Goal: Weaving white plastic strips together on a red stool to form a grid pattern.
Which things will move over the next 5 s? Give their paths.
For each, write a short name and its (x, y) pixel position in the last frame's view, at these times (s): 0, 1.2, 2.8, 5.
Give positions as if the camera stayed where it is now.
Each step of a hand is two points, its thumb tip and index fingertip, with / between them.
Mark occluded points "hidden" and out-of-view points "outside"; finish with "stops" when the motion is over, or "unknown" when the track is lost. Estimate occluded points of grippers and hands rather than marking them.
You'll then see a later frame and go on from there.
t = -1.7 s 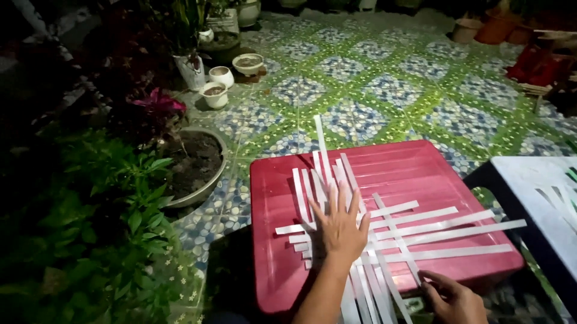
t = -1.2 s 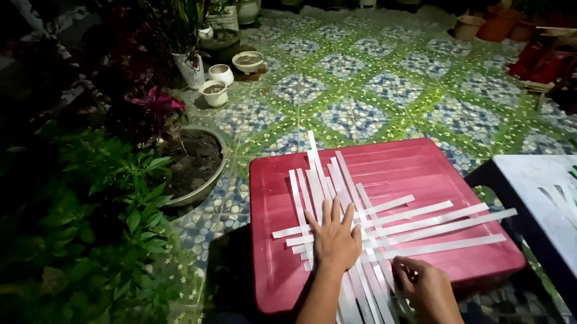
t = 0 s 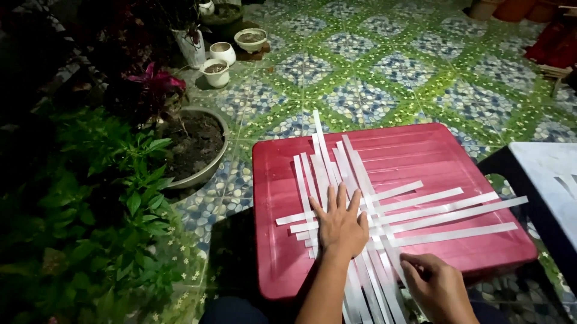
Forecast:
woven grid of white plastic strips: (353, 225) (353, 220) (362, 208) hidden
left hand: (365, 212)/(358, 189) (366, 209)/(358, 187) (346, 197)/(357, 202) unknown
right hand: (405, 265)/(402, 257) (376, 240)/(378, 213) (367, 205)/(374, 197) unknown

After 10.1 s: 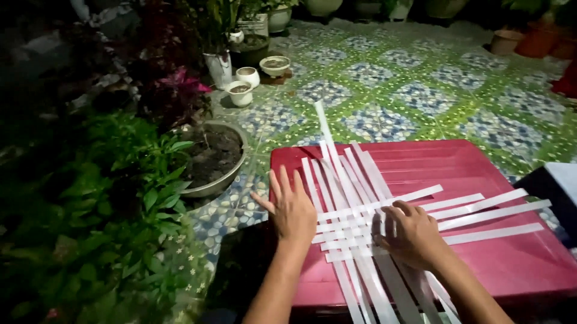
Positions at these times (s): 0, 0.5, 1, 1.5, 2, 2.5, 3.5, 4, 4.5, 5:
left hand: (297, 202)/(296, 172) (314, 214)/(301, 200) (322, 226)/(306, 206) (322, 222)/(306, 201) (324, 223)/(308, 200) (323, 222)/(310, 200) stops
right hand: (376, 243)/(384, 209) (340, 279)/(321, 218) (333, 279)/(304, 201) (336, 278)/(319, 216) (349, 272)/(326, 205) (353, 267)/(327, 200) (360, 272)/(337, 204) (368, 272)/(346, 210) (373, 258)/(361, 201) (346, 229)/(352, 200)

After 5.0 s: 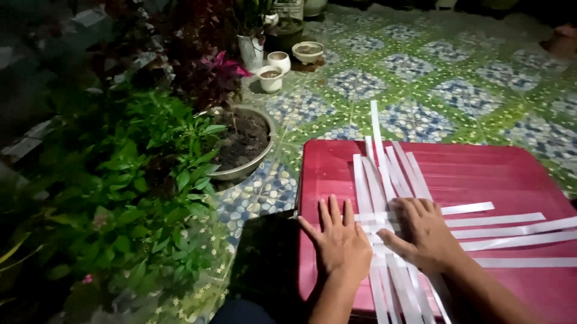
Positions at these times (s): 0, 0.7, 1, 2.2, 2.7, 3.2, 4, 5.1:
left hand: (360, 225)/(349, 198) (363, 229)/(359, 224) (361, 232)/(361, 225) (365, 227)/(355, 220) (366, 228)/(352, 212) (372, 226)/(359, 204) (374, 229)/(371, 214) (380, 228)/(371, 218)
right hand: (382, 233)/(391, 203) (382, 233)/(383, 219) (382, 233)/(385, 219) (381, 233)/(387, 220) (388, 230)/(388, 203) (414, 236)/(419, 211) (403, 240)/(417, 219) (404, 242)/(420, 220)

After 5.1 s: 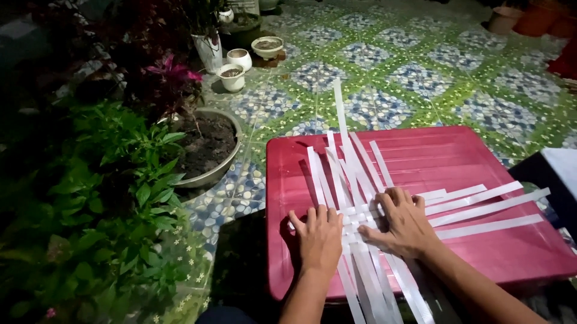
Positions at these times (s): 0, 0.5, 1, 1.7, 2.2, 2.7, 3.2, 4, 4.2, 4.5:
left hand: (341, 218)/(333, 209) (329, 227)/(335, 211) (337, 222)/(334, 209) (331, 226)/(334, 209) (331, 226)/(333, 209) (335, 221)/(333, 209) (336, 223)/(334, 209) (337, 221)/(333, 207) stops
right hand: (362, 228)/(377, 205) (386, 265)/(376, 208) (384, 257)/(377, 205) (388, 272)/(378, 205) (401, 269)/(367, 203) (395, 271)/(369, 205) (410, 268)/(379, 202) (404, 269)/(379, 195) (402, 269)/(380, 192) (411, 257)/(386, 192)

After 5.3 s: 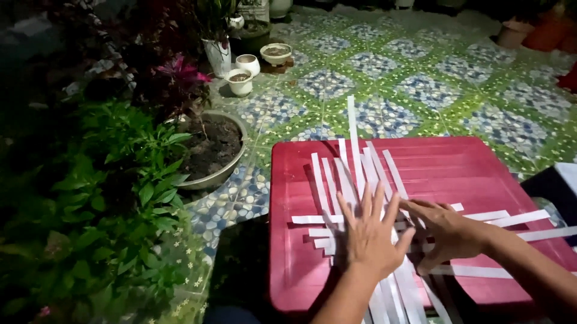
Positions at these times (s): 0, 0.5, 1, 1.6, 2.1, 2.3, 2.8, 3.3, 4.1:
single white plastic strip: (417, 227) (419, 231) (419, 235) (413, 231) (410, 226) (408, 227) (406, 231) stops
left hand: (415, 227)/(398, 191) (406, 236)/(390, 204) (407, 237)/(395, 207) (406, 236)/(395, 208) (406, 236)/(395, 207) (405, 235)/(395, 205) (405, 235)/(395, 206) (406, 234)/(395, 206) (402, 232)/(395, 206)
right hand: (421, 275)/(398, 198) (411, 274)/(395, 200) (432, 271)/(412, 200) (434, 278)/(406, 211) (449, 281)/(404, 213) (447, 281)/(401, 211) (432, 282)/(406, 207) (431, 281)/(408, 204) (426, 266)/(403, 209)

